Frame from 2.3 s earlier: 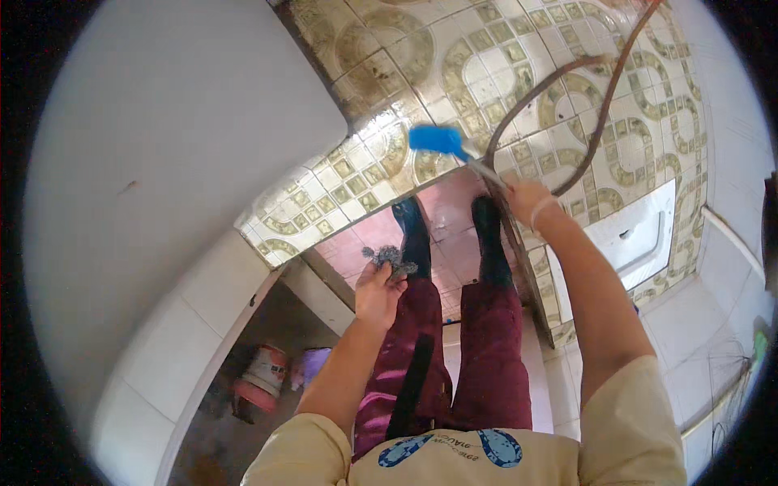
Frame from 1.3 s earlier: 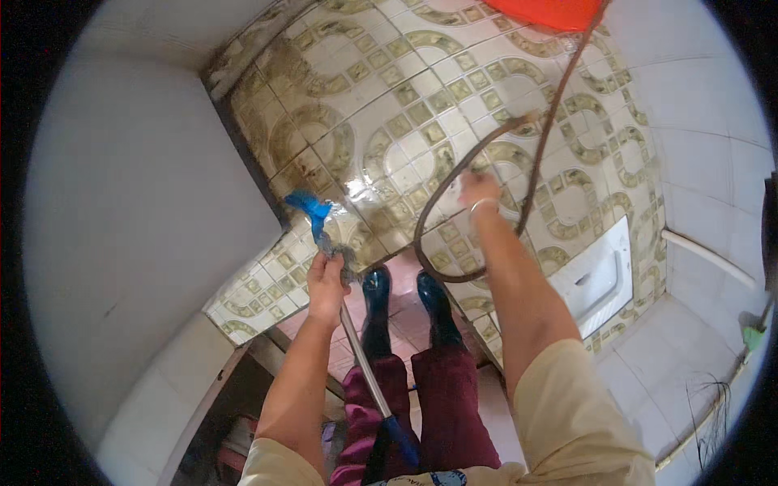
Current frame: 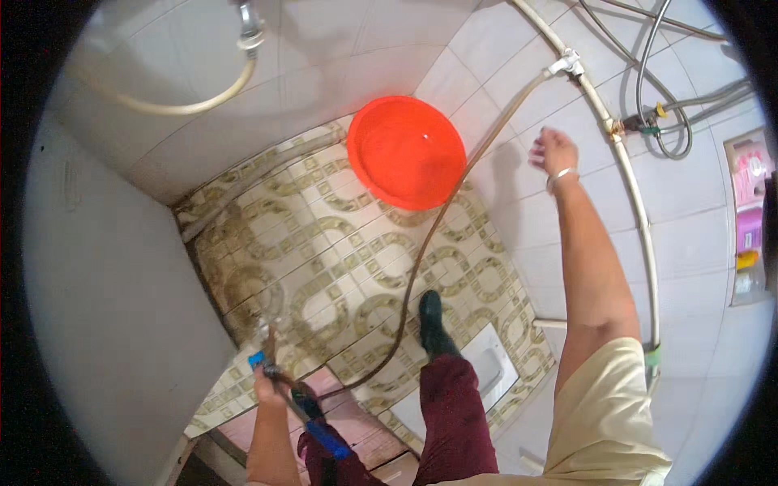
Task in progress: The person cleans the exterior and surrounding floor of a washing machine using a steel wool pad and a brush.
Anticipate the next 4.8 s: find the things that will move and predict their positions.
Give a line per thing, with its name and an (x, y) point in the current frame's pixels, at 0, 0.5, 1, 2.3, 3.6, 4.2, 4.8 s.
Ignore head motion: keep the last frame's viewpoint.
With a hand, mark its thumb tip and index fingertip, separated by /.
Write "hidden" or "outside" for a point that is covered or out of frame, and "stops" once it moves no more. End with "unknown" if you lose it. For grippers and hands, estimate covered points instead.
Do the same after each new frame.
blue long-handled brush: (289, 401) (311, 406) (321, 400) (310, 445) (307, 446) (313, 455) (308, 455)
steel wool pad: (270, 371) (276, 372) (282, 359) (284, 403) (281, 403) (285, 409) (279, 406)
brown water hose: (416, 267) (415, 267) (407, 294) (388, 352) (378, 334) stops
left hand: (257, 362)/(269, 365) (265, 366)/(274, 365) (273, 351)/(283, 349) (274, 400)/(281, 401) (271, 402)/(276, 399) (278, 409)/(282, 405) (269, 406)/(273, 404)

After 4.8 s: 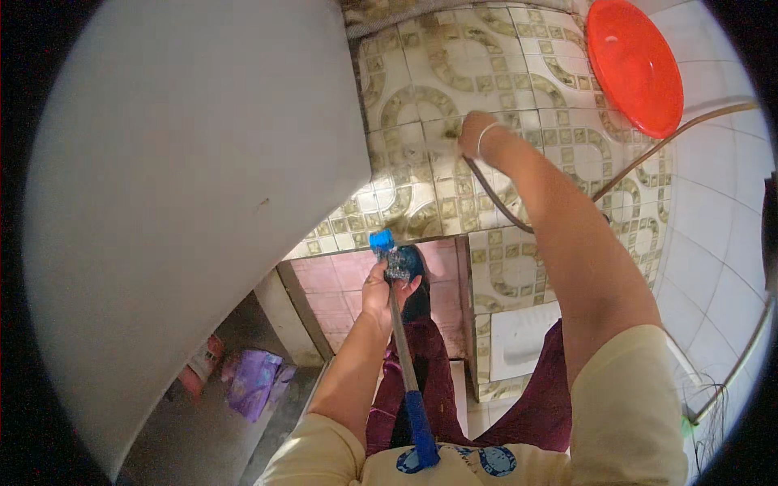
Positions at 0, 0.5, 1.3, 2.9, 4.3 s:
blue long-handled brush: (400, 338) (389, 339) (398, 336) (475, 256) (485, 270)
steel wool pad: (397, 265) (379, 277) (388, 274) (452, 220) (458, 236)
brown water hose: (528, 228) (564, 221) (563, 208) (496, 229) (490, 229)
left hand: (384, 261)/(391, 259) (369, 270)/(376, 270) (381, 265)/(388, 265) (448, 216)/(446, 214) (451, 235)/(448, 232)
right hand: (465, 148)/(469, 147) (506, 243)/(515, 244) (564, 182)/(569, 182) (521, 44)/(526, 46) (484, 72)/(487, 76)

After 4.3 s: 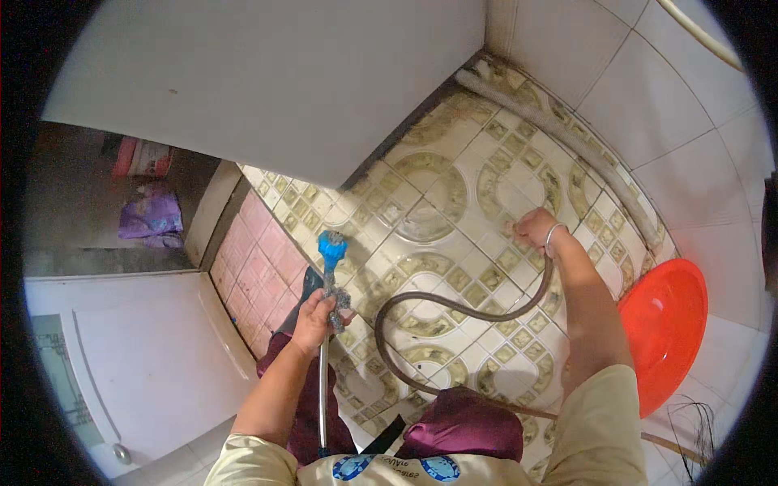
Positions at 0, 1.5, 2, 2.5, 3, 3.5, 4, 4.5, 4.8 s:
blue long-handled brush: (325, 352) (297, 359) (306, 386) (301, 373) (299, 361) (296, 363) (298, 359) (301, 345) (306, 333)
steel wool pad: (339, 306) (318, 318) (335, 354) (326, 330) (321, 320) (315, 315) (311, 312) (300, 294) (291, 281)
brown water hose: (381, 334) (371, 356) (380, 363) (375, 368) (366, 361) (362, 364) (352, 367) (341, 374) (351, 339)
left hand: (334, 298)/(337, 294) (317, 311)/(320, 310) (337, 353)/(338, 353) (328, 329)/(331, 328) (321, 316)/(326, 315) (311, 310)/(314, 305) (307, 305)/(310, 302) (294, 292)/(298, 289) (289, 280)/(294, 278)
right hand: (524, 221)/(523, 226) (488, 313)/(498, 311) (492, 351)/(501, 352) (446, 365)/(455, 364) (450, 336)/(459, 335) (431, 340)/(440, 338) (429, 266)/(435, 266) (408, 244)/(412, 251) (350, 225)/(349, 232)

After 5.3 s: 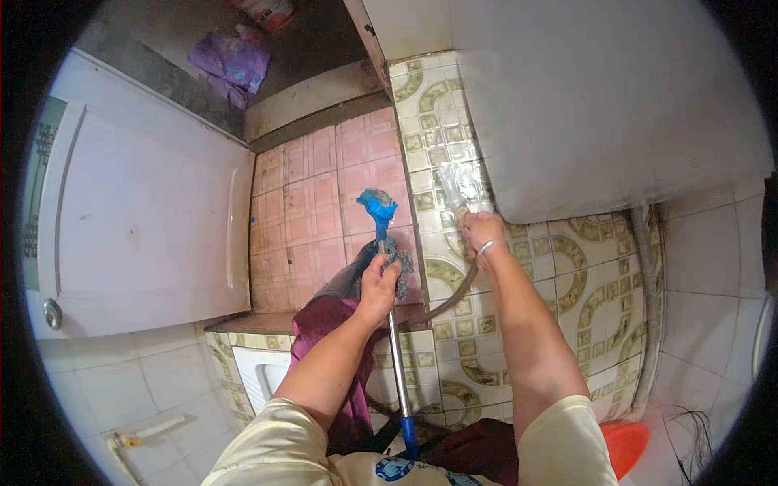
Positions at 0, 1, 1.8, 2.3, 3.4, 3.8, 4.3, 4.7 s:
blue long-handled brush: (393, 326) (398, 318) (389, 317) (394, 318) (401, 313) (407, 312) (398, 312) (395, 318)
steel wool pad: (400, 267) (402, 268) (404, 262) (414, 264) (421, 267) (428, 266) (422, 267) (416, 265)
brown water hose: (423, 318) (418, 305) (409, 351) (483, 350) (549, 321) (542, 325) (499, 314) (462, 326)
left hand: (398, 264)/(400, 261) (401, 260)/(400, 259) (404, 262)/(406, 258) (414, 261)/(416, 262) (417, 260)/(419, 260) stops
right hand: (462, 218)/(463, 222) (481, 194)/(479, 200) (556, 349)/(557, 334) (688, 281)/(684, 285) (714, 318)/(710, 321) (700, 335)/(696, 337) (632, 341)/(633, 344) (614, 365)/(616, 365)

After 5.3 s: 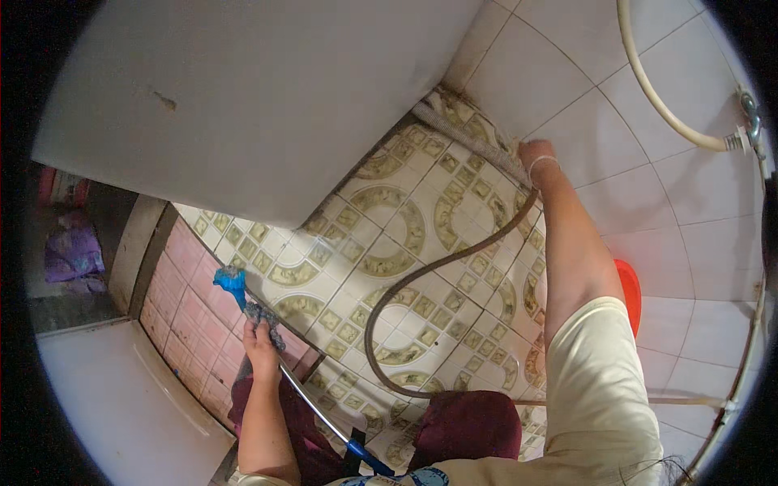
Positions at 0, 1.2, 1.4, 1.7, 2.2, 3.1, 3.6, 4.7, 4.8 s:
blue long-handled brush: (288, 374) (290, 380) (292, 378) (293, 384) (286, 387) (294, 382) (303, 367) (275, 350) (277, 350)
steel wool pad: (266, 324) (266, 327) (267, 322) (264, 326) (257, 335) (268, 335) (276, 317) (245, 315) (244, 314)
brown water hose: (370, 328) (366, 349) (369, 345) (353, 361) (351, 376) (345, 370) (345, 393) (303, 416) (307, 421)
left hand: (263, 320)/(266, 317) (266, 323)/(268, 321) (265, 322)/(267, 321) (264, 326)/(266, 324) (257, 332)/(259, 329) (265, 333)/(265, 330) (271, 316)/(274, 313) (245, 316)/(247, 313) (245, 315)/(247, 313)
right hand: (519, 156)/(523, 153) (517, 212)/(511, 202) (453, 214)/(455, 213) (444, 260)/(444, 253) (430, 296)/(434, 297) (423, 274)/(427, 278) (380, 266)/(386, 266) (267, 223)/(262, 214) (278, 241)/(274, 236)

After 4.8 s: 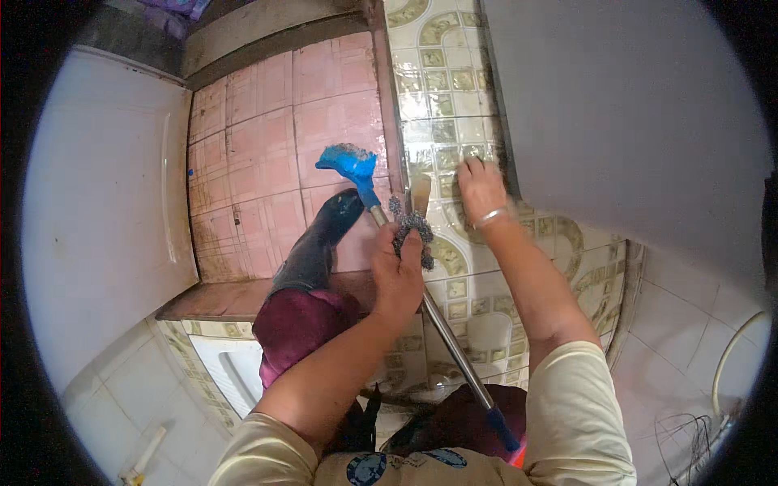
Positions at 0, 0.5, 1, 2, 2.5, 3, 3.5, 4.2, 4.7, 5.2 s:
blue long-handled brush: (428, 301) (432, 307) (437, 310) (440, 302) (431, 308) (428, 271) (439, 292) (431, 288) stops
steel wool pad: (415, 230) (427, 237) (436, 240) (439, 228) (445, 230) (419, 206) (443, 211) (434, 211) (437, 218) (428, 216)
small black plastic piece: hidden (500, 210) (513, 199) (509, 189) (506, 187) (510, 191) stops
left hand: (417, 233)/(417, 230) (429, 236)/(429, 235) (436, 239)/(437, 239) (444, 232)/(441, 230) (449, 242)/(441, 237) (422, 213)/(417, 207) (446, 216)/(441, 215) (434, 218)/(431, 215) (441, 222)/(439, 218) (431, 216)/(427, 212)
right hand: (470, 176)/(469, 167) (509, 214)/(516, 208) (509, 212)/(519, 206) (504, 196)/(517, 206) (502, 198)/(513, 207) (502, 197)/(520, 209) (507, 198)/(522, 206) (506, 199)/(520, 207) stops

